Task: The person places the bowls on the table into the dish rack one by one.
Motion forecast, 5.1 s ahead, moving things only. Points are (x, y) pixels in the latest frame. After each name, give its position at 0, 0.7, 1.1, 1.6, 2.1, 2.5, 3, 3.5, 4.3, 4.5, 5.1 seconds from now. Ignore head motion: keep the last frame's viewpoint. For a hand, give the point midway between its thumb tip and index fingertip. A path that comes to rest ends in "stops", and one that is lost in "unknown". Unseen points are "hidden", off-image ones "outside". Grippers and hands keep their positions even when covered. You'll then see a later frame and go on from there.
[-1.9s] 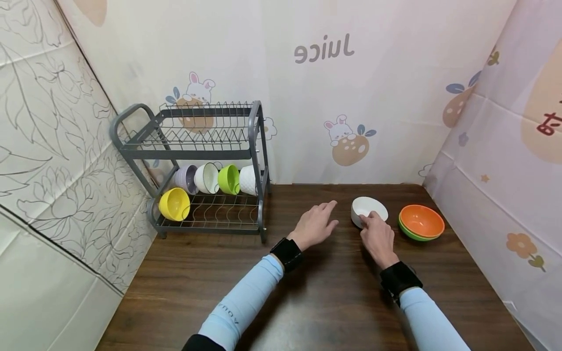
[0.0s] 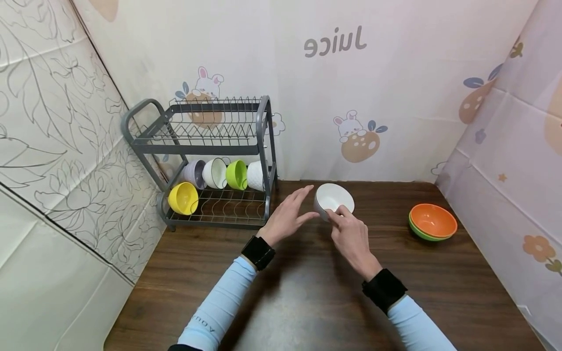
white ribbed bowl: (334, 201) (321, 200) (317, 201) (310, 202) (300, 204) (288, 206) (270, 207) (254, 207) (224, 206) (213, 205) (202, 200)
left hand: (325, 200) (323, 203) (320, 204) (316, 208) (308, 212) (298, 215) (281, 218) (265, 218) (235, 215) (226, 212) (214, 206)
right hand: (337, 216) (326, 218) (324, 219) (323, 220) (312, 218) (301, 222) (286, 228) (269, 231) (265, 224) (269, 221) (274, 215)

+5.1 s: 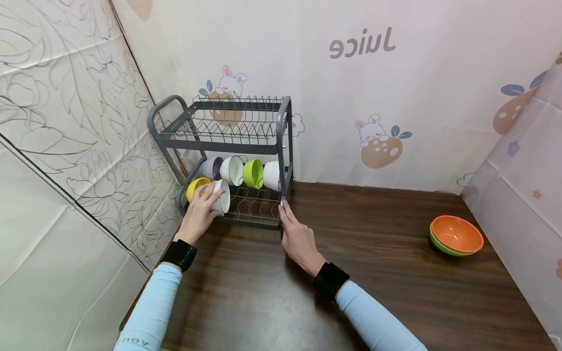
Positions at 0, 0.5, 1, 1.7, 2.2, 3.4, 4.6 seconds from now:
left hand: (230, 203) (230, 200) (231, 201) (232, 201) (237, 199) (334, 234) (391, 229)
right hand: (289, 216) (288, 217) (288, 217) (288, 218) (289, 218) (342, 234) (451, 240)

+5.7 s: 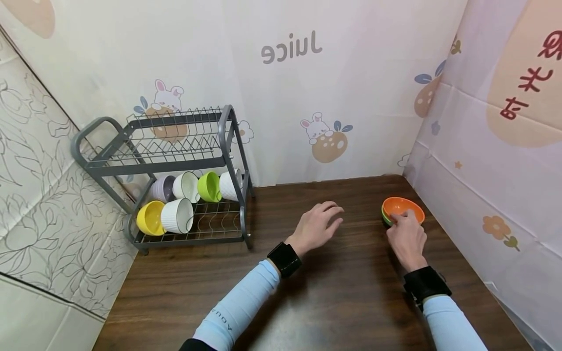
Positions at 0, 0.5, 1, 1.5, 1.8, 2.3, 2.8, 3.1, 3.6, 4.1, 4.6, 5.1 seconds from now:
orange bowl: (403, 210) (401, 203) (378, 202) (360, 202) (352, 202) (339, 201) (329, 203) (321, 203) (303, 204) (275, 203) (244, 207) (224, 211)
left hand: (352, 217) (350, 215) (345, 210) (341, 207) (338, 205) (335, 207) (330, 209) (323, 209) (309, 211) (286, 213) (259, 217) (241, 219)
right hand: (404, 222) (401, 216) (379, 217) (361, 217) (354, 218) (342, 220) (332, 221) (325, 222) (312, 226) (292, 220) (263, 220) (254, 222)

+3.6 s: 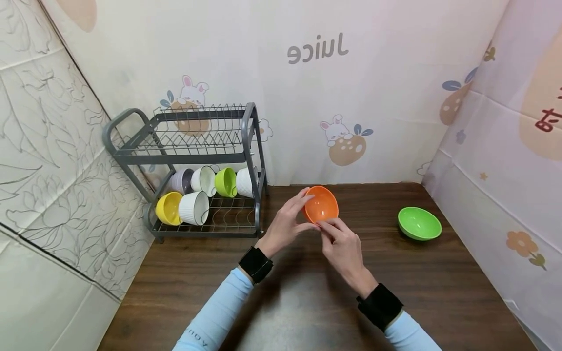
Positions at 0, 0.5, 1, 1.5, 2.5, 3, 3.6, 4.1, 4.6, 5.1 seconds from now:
orange bowl: (321, 205) (292, 202) (261, 204) (242, 206) (216, 205) (219, 207) stops
left hand: (325, 212) (302, 212) (275, 215) (257, 216) (232, 210) (231, 211) (228, 213) (250, 208) (302, 230) (330, 237)
right hand: (327, 228) (308, 220) (279, 218) (269, 220) (264, 213) (264, 214) (264, 214) (283, 223) (310, 235) (379, 232)

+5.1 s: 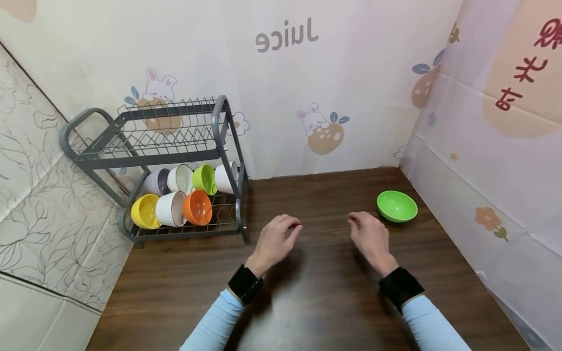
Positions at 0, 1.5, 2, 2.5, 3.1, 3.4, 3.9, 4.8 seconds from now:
green shallow bowl: (397, 207) (399, 206) (397, 206) (393, 205) (373, 200) (363, 199) (352, 197) (333, 198)
left hand: (310, 228) (355, 211) (353, 211) (349, 208) (343, 205) (340, 203) stops
right hand: (358, 219) (404, 220) (404, 221) (398, 219) (379, 217) (370, 217) (359, 215) (339, 219)

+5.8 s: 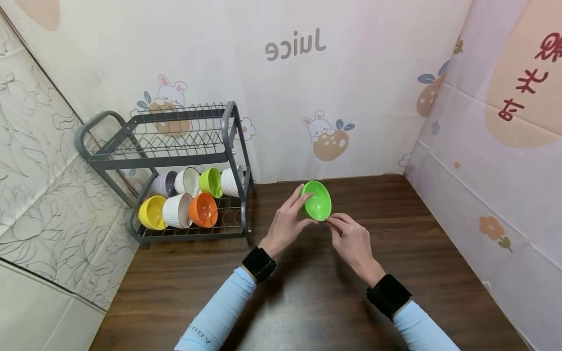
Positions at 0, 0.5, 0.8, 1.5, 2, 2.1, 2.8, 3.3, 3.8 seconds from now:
green shallow bowl: (316, 201) (300, 202) (284, 202) (254, 204) (236, 207) (230, 208) (222, 205) (226, 207) (229, 207)
left hand: (323, 208) (307, 211) (292, 211) (264, 213) (244, 217) (240, 217) (233, 213) (237, 213) (239, 213)
right hand: (336, 224) (326, 227) (308, 226) (278, 224) (258, 222) (255, 222) stops

